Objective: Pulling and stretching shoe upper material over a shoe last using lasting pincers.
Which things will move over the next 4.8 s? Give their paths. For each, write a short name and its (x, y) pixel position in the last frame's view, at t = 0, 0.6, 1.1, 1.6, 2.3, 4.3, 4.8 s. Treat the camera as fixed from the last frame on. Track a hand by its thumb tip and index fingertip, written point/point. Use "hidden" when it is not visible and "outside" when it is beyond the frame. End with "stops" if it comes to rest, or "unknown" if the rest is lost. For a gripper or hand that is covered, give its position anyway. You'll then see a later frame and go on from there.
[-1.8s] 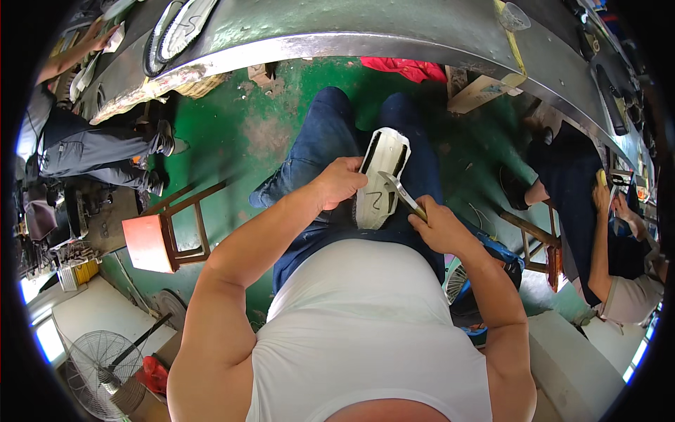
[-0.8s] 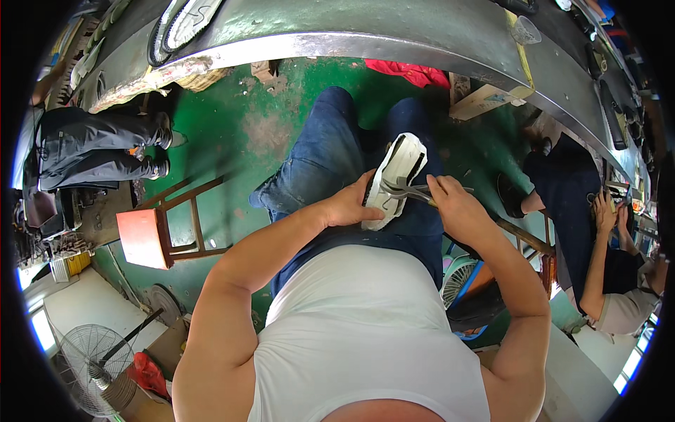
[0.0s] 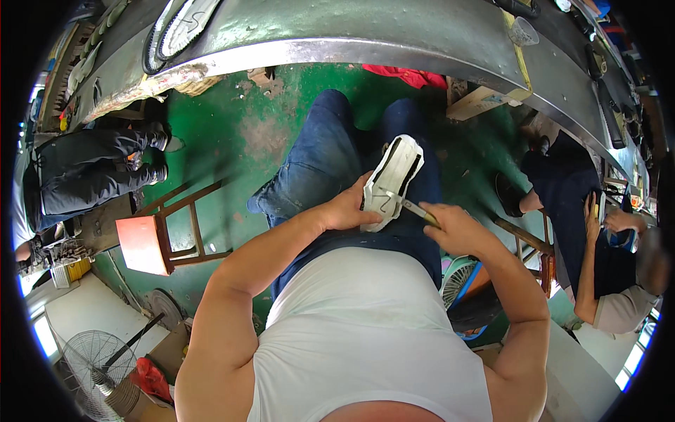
metal lasting pincers: (411, 207) (395, 201) (415, 185) (413, 167) (443, 196) (435, 175) (421, 163)
black shoe on last, white insole: (392, 181) (388, 181) (398, 177) (394, 178) (393, 156) (388, 179) (384, 178)
left hand: (380, 220)/(375, 170) (360, 166)/(378, 170) (381, 178)/(383, 156) (385, 200)/(378, 169) (381, 157)/(378, 120) (393, 159)/(378, 152) (396, 165)/(378, 155)
right hand: (424, 230)/(421, 215) (409, 220)/(414, 211) (426, 203)/(429, 187) (418, 180)/(424, 181) (431, 220)/(429, 211) (436, 199)/(428, 206) (426, 180)/(435, 188)

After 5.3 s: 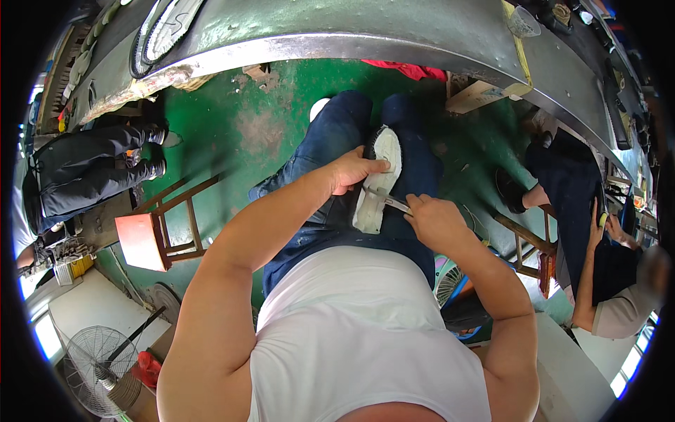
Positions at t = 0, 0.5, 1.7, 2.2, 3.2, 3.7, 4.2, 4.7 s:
metal lasting pincers: (392, 202) (397, 222) (412, 163) (423, 164) (423, 168) (411, 148) (433, 143) (399, 174)
black shoe on last, white insole: (378, 179) (382, 181) (379, 177) outside outside hidden hidden hidden
black shoe on last, white insole: (171, 27) (171, 27) (171, 27) (171, 27) (344, 155) (371, 191) stops
left hand: (388, 166)/(377, 154) (385, 192)/(367, 152) (372, 203)/(354, 150) outside (351, 119)/(346, 74) (372, 170)/(384, 131) (378, 151)/(382, 129) (372, 150)/(377, 128)
right hand: (409, 215)/(410, 196) (412, 242)/(420, 238) (414, 178)/(415, 189) (425, 176)/(416, 185) (409, 202)/(414, 190) (394, 187)/(405, 159) (423, 169)/(427, 170) (394, 199)/(396, 201)

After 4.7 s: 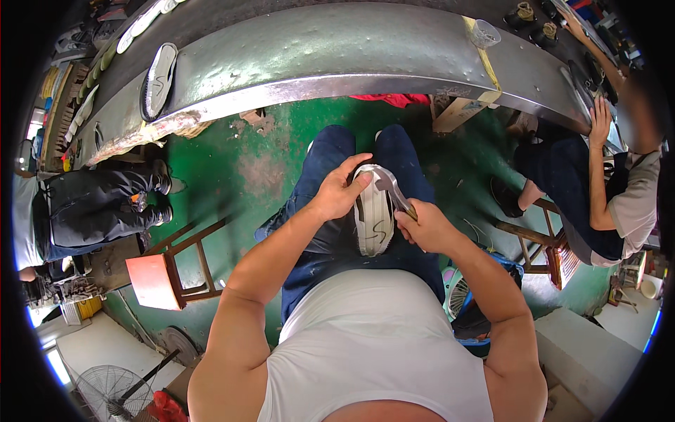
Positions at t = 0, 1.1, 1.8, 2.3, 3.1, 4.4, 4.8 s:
metal lasting pincers: (397, 194) (412, 166) (397, 222) (395, 223) (386, 203) (429, 212) (397, 219)
black shoe on last, white insole: (372, 210) (374, 206) (373, 207) (389, 204) (379, 197) (376, 198) (386, 204)
left hand: (369, 175)/(371, 156) (379, 174)/(381, 157) (358, 208)/(361, 201) (375, 239)/(366, 203) (357, 203)/(353, 187) (392, 162)/(386, 148) (364, 205)/(367, 190)
right hand: (395, 216)/(397, 219) (417, 177)/(403, 175) (407, 243)/(412, 236) (421, 229)/(413, 211) (406, 214)/(406, 203) (429, 238)/(427, 227) (416, 239)/(414, 215)

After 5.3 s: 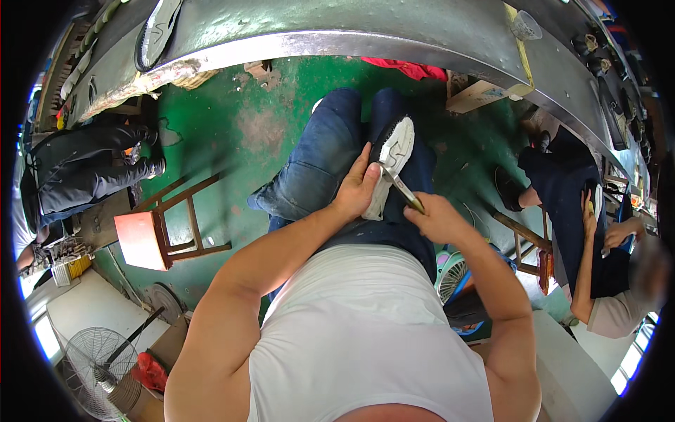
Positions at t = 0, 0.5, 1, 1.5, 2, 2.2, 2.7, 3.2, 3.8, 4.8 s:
metal lasting pincers: (402, 188) (404, 179) (402, 147) (394, 161) (403, 158) (410, 185) (394, 217) (393, 208) (404, 213) (418, 193)
black shoe on last, white insole: (389, 166) (392, 162) (390, 163) (390, 164) (384, 174) (384, 174) (383, 179) (383, 176) (394, 175) outside
left hand: (377, 166)/(368, 148) (378, 171)/(379, 140) (379, 173)/(390, 147) (379, 179)/(363, 143) (376, 208)/(363, 162) (372, 217)/(358, 169) (358, 214)/(352, 181) (365, 213)/(357, 184) (380, 205)/(369, 169) outside
right hand: (405, 210)/(409, 203) (396, 196)/(396, 203) (412, 153)/(417, 170) (402, 176)/(414, 188) (407, 176)/(415, 186) (412, 210)/(419, 215) (408, 236)/(415, 230) (406, 229)/(416, 223) (411, 227)/(422, 230) (424, 197)/(412, 211)

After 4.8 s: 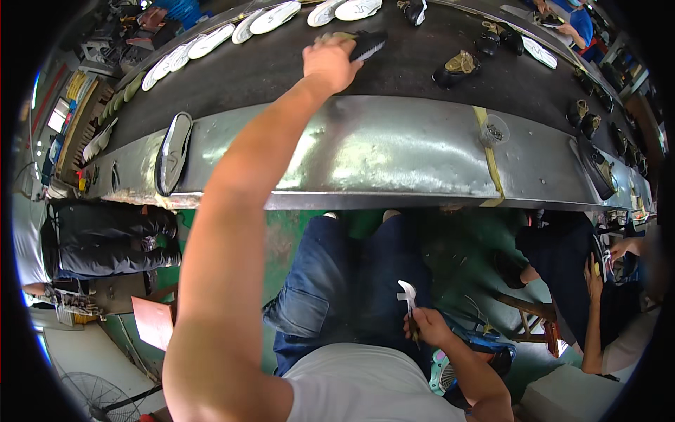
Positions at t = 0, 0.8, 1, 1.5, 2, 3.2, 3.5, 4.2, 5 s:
metal lasting pincers: (410, 305) (413, 296) (420, 299) (408, 306) (372, 297) (391, 288) (380, 285) (373, 287) (422, 309)
black shoe on last, white insole: (356, 47) (361, 60) (361, 60) hidden hidden hidden hidden hidden hidden
black shoe on last, white insole: (174, 153) (207, 183) (351, 286) (365, 294) (349, 304) (369, 318) (365, 319) (373, 296) (383, 300)
left hand: (358, 64)/(347, 49) (203, 180)/(213, 186) (346, 279)/(344, 258) (378, 271)/(376, 241) (345, 278)/(347, 255) (371, 336)/(361, 304) (374, 337)/(356, 302) (370, 312)/(365, 275) (367, 319)/(379, 286)
right hand: (415, 308)/(406, 320) (419, 297)/(408, 312) (425, 300)/(413, 313) (406, 329)/(404, 321) (374, 319)/(367, 315) (376, 308)/(375, 294) (366, 301)/(368, 290) (376, 311)/(384, 272) (417, 333)/(420, 322)

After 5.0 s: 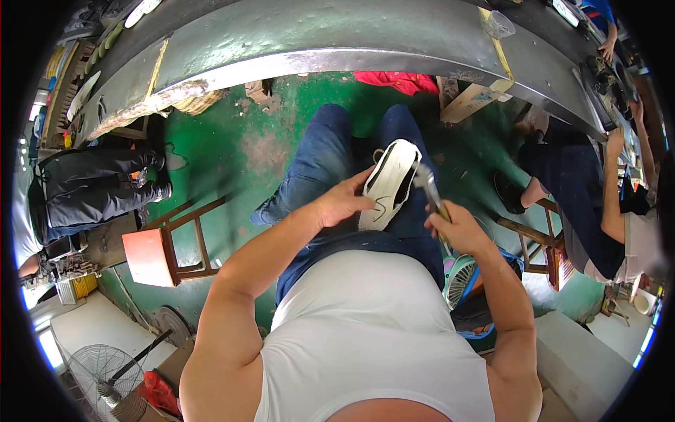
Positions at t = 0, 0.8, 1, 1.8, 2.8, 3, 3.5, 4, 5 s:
metal lasting pincers: (432, 195) (398, 198) (405, 187) (412, 178) (413, 209) (413, 196) (413, 197) (411, 184) (400, 179)
left hand: (374, 205)/(384, 171) (362, 169)/(366, 168) (373, 176)/(374, 161) (373, 200)/(363, 173) (376, 189)/(373, 186) (379, 189)/(377, 186) (390, 189)/(374, 157) (387, 187)/(376, 152) (388, 191)/(365, 160)
right hand: (430, 221)/(431, 212) (411, 218)/(414, 206) (418, 209)/(421, 197) (407, 200)/(414, 199) (425, 229)/(420, 206) (429, 222)/(435, 216) (418, 217)/(418, 208) (408, 200)/(413, 207) (407, 185)/(419, 191)

